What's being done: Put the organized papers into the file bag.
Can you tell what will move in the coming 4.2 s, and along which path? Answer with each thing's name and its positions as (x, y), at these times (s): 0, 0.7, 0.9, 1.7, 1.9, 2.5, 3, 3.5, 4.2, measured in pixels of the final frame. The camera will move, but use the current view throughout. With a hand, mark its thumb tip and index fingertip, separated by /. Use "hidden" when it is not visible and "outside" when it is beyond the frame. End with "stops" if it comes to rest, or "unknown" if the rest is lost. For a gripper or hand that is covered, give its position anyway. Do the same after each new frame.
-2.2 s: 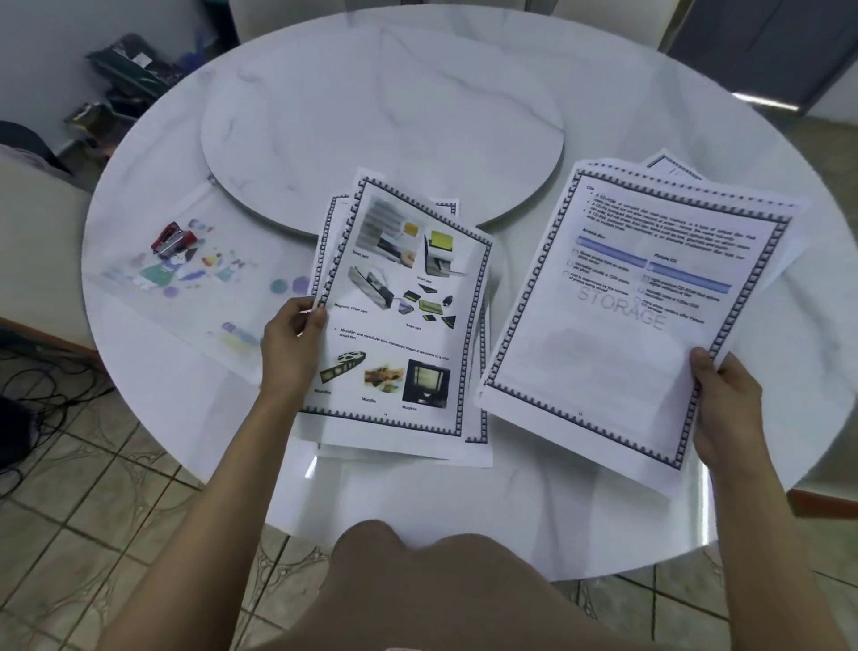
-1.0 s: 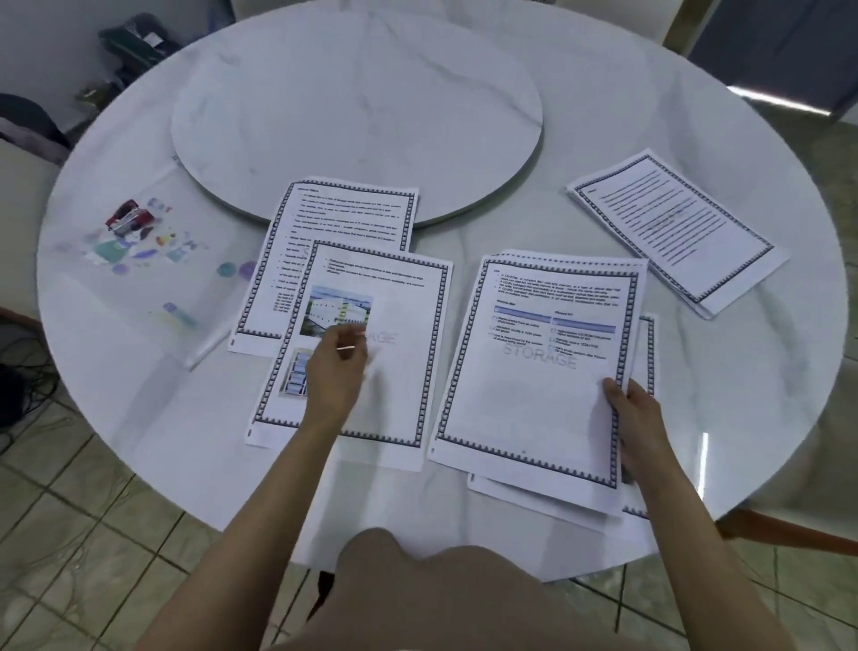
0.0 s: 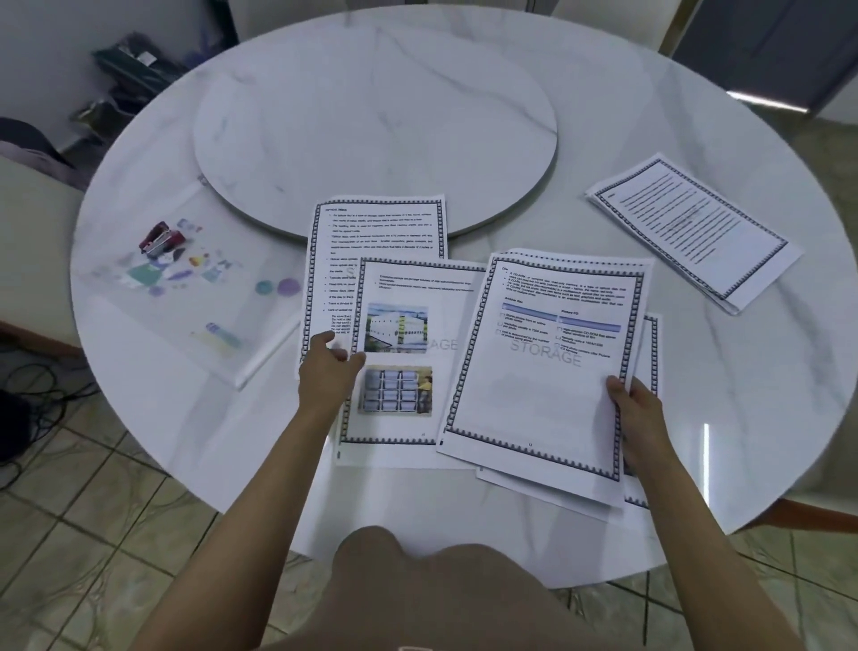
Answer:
stack of printed papers: (547, 365) (545, 365) (545, 367) (545, 365) (546, 363) (555, 355) (551, 324) (514, 331) (471, 369)
sheet with two photos: (409, 360) (427, 366) stops
optical discs text sheet: (373, 248) (376, 258) (376, 259) (426, 246) (424, 242) (221, 186) (178, 162) (247, 187) (410, 351)
left hand: (360, 351)/(331, 333) (348, 336)/(341, 322) (326, 317)/(302, 303) (372, 300)/(377, 304) (377, 293)/(385, 304) (147, 215)/(161, 229) (108, 205)/(121, 195) (168, 240)/(183, 224) (324, 333)/(343, 335)
right hand: (608, 378)/(597, 377) (609, 377)/(599, 371) (609, 378)/(600, 373) (609, 376)/(601, 368) (610, 377)/(602, 367) (618, 369)/(611, 361) (616, 342)/(609, 334) (576, 344)/(571, 332) (514, 367)/(506, 359)

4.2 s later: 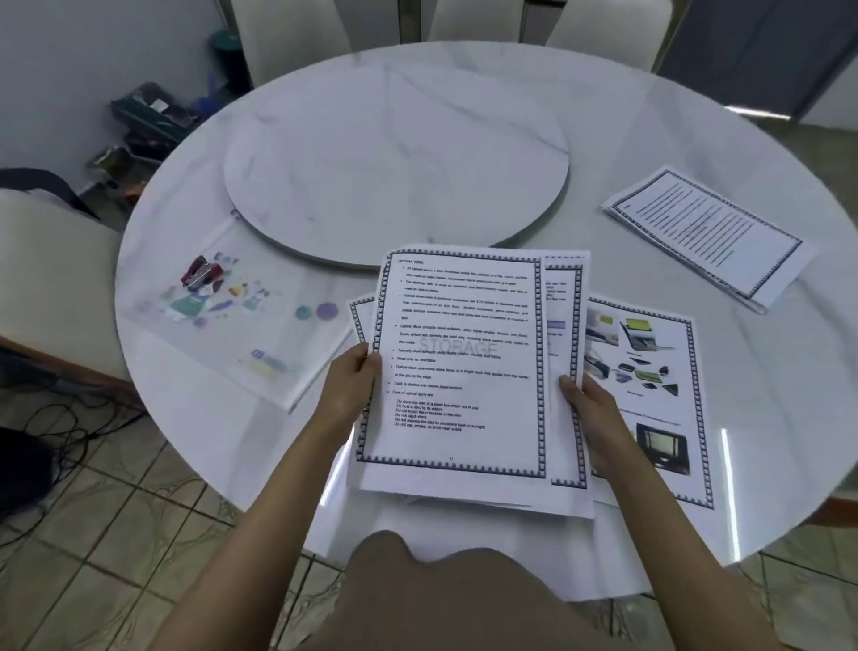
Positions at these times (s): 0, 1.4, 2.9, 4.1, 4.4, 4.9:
stack of printed papers: (516, 380) (523, 348) (571, 364) (458, 330) (404, 392) (422, 337)
sheet with two photos: (362, 319) (362, 319) (442, 368) (345, 389) hidden hidden
left hand: (374, 352)/(393, 352) (405, 362)/(412, 353) (396, 362)/(396, 347) (313, 360)/(326, 370) (331, 373)/(346, 369) (359, 320)/(367, 306)
right hand: (560, 375)/(550, 368) (585, 362)/(582, 350) (628, 379)/(625, 368) (515, 343)/(509, 332) (456, 390)/(453, 377) (483, 360)/(483, 357)

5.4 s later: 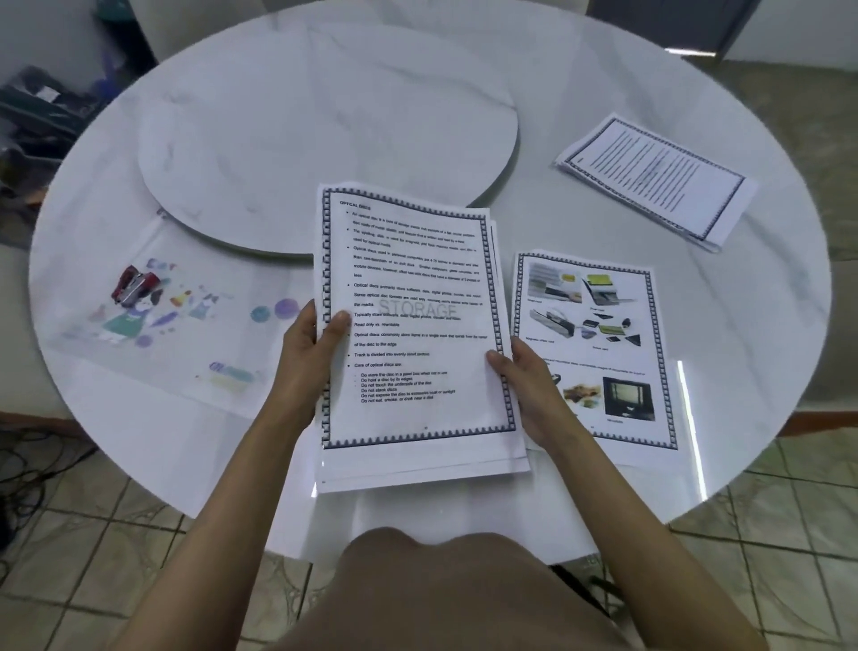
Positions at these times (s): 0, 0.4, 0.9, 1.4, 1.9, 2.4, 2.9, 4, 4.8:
stack of printed papers: (416, 333) (450, 333) (528, 315) (573, 309) (622, 318) (600, 337) (591, 351) (420, 344) (368, 389)
sheet with two photos: hidden hidden hidden (457, 351) (366, 372) (375, 364) (375, 364) (375, 364) hidden
left hand: (345, 309)/(353, 296) (371, 308)/(385, 301) (450, 297)/(461, 308) (415, 323)/(423, 331) (307, 347)/(282, 341) (512, 321)/(489, 303) (537, 317)/(532, 326) (339, 336)/(332, 318) (303, 353)/(309, 347)
right hand: (486, 352)/(480, 335) (523, 348)/(516, 333) (604, 330)/(610, 354) (652, 321)/(656, 339) (699, 337)/(694, 340) (679, 355)/(669, 354) (670, 363)/(661, 382) (497, 324)/(484, 323) (435, 354)/(433, 344)

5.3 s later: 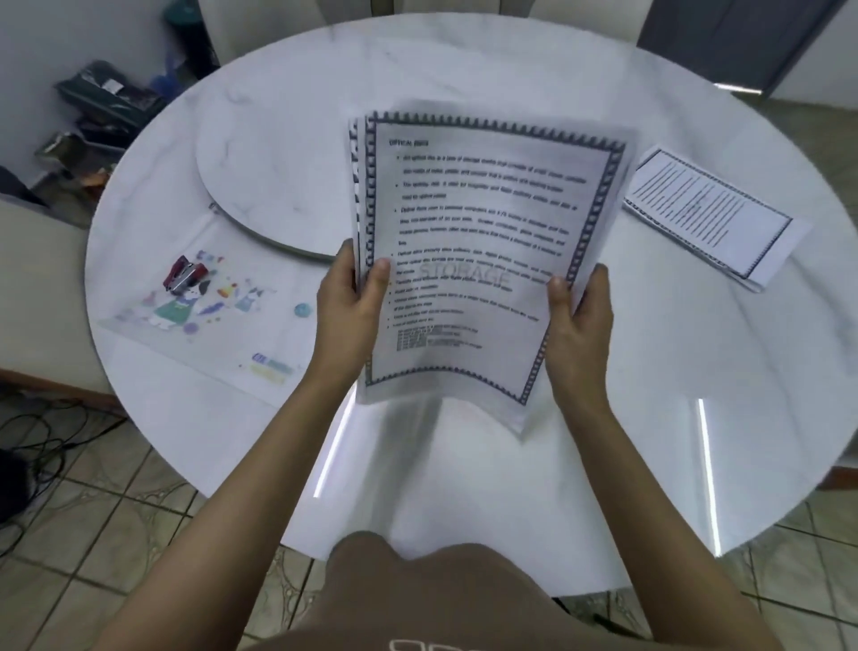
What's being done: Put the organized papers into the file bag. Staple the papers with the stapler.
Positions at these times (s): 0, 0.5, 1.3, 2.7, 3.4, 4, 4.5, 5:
stack of printed papers: (469, 268) (512, 275) (540, 280) (570, 323) stops
translucent cat-print file bag: (228, 306) (228, 306) (228, 306) (228, 306) (228, 306) (228, 306) (244, 308) (246, 319)
small red stapler: (186, 276) (186, 276) (186, 276) (186, 276) (186, 276) (186, 276) (186, 276) (182, 298)
left hand: (385, 256)/(388, 240) (441, 318)/(429, 303) (464, 346)/(464, 329) (538, 352)/(512, 339) (434, 354)/(434, 340) (195, 290)/(199, 277) (149, 273)/(149, 264) (147, 285)/(144, 288)
right hand: (556, 275)/(556, 264) (580, 324)/(581, 302) (588, 347)/(589, 334) (654, 319)/(645, 309) (601, 302)/(594, 290) (389, 314)/(387, 306) (346, 316)/(363, 310) (364, 321)/(363, 319)

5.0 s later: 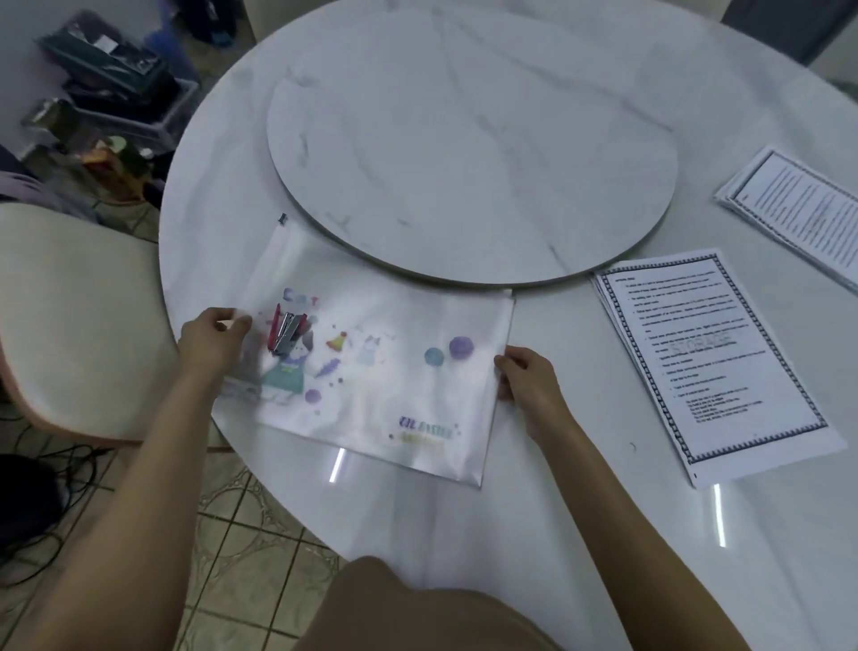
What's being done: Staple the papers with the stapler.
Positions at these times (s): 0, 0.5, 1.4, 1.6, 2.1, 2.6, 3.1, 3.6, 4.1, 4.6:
translucent cat-print file bag: (365, 356) (417, 400) (556, 473) (535, 479) (507, 479) (514, 473) (472, 475) (475, 493) stops
small red stapler: (288, 332) (367, 407) (564, 509) (544, 523) (541, 534) (530, 531) (578, 489) (772, 351) (810, 320) (811, 317)
left hand: (242, 315)/(233, 315) (277, 383)/(276, 384) (445, 550)/(429, 549) (422, 570)/(403, 567) (423, 597)/(402, 590) (427, 594)/(406, 586) (382, 581)/(349, 566) (583, 422)/(558, 396) (664, 332)/(621, 320) (646, 330)/(610, 324)
right hand: (500, 359)/(491, 354) (551, 368)/(546, 362) (674, 386)/(660, 379) (654, 386)/(635, 376) (577, 464)/(562, 443) (530, 534)/(521, 501) (580, 500)/(569, 479) (767, 365)/(762, 344) (812, 328)/(809, 316) (786, 345)/(772, 320)

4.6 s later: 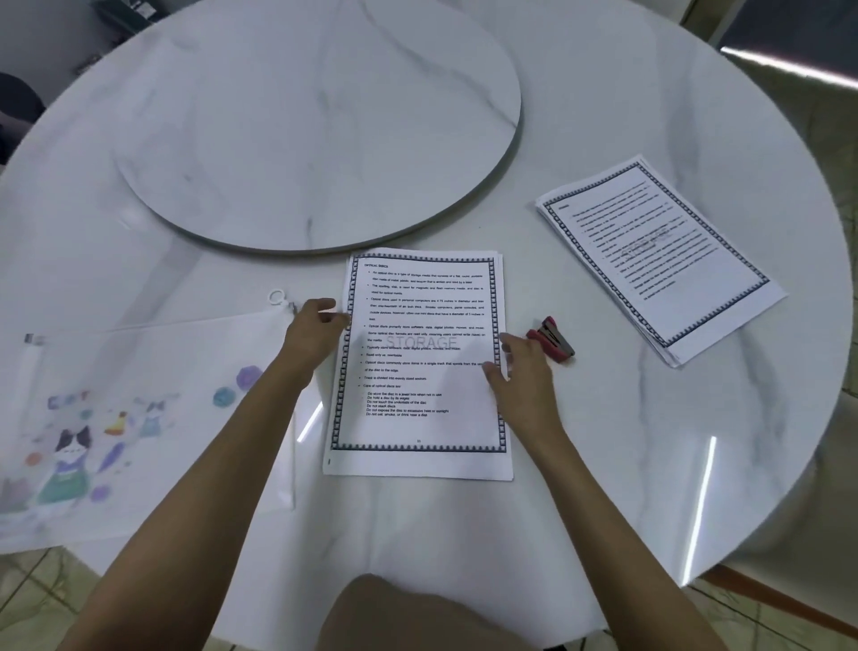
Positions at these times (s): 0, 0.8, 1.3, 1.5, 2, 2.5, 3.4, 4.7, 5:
stack of printed papers: (421, 358) (418, 364) (408, 372) (408, 366) (377, 302) (367, 329) (377, 456) (376, 466) (362, 474)
small red stapler: (551, 340) (551, 340) (551, 340) (551, 340) (551, 340) (551, 340) (551, 340) (399, 316) (359, 317)
left hand: (347, 313)/(334, 303) (345, 315)/(348, 314) (339, 317)/(353, 320) (336, 315)/(353, 315) (277, 288)/(277, 279) (273, 306)/(287, 293) (315, 320)/(319, 321) (335, 343)/(334, 345) (335, 347)/(330, 353)
right hand: (488, 358)/(496, 332) (499, 348)/(501, 354) (487, 353)/(505, 344) (482, 348)/(499, 338) (497, 319)/(486, 311) (477, 338)/(473, 314) (497, 406)/(489, 405) (384, 332)/(379, 303) (345, 332)/(337, 301)

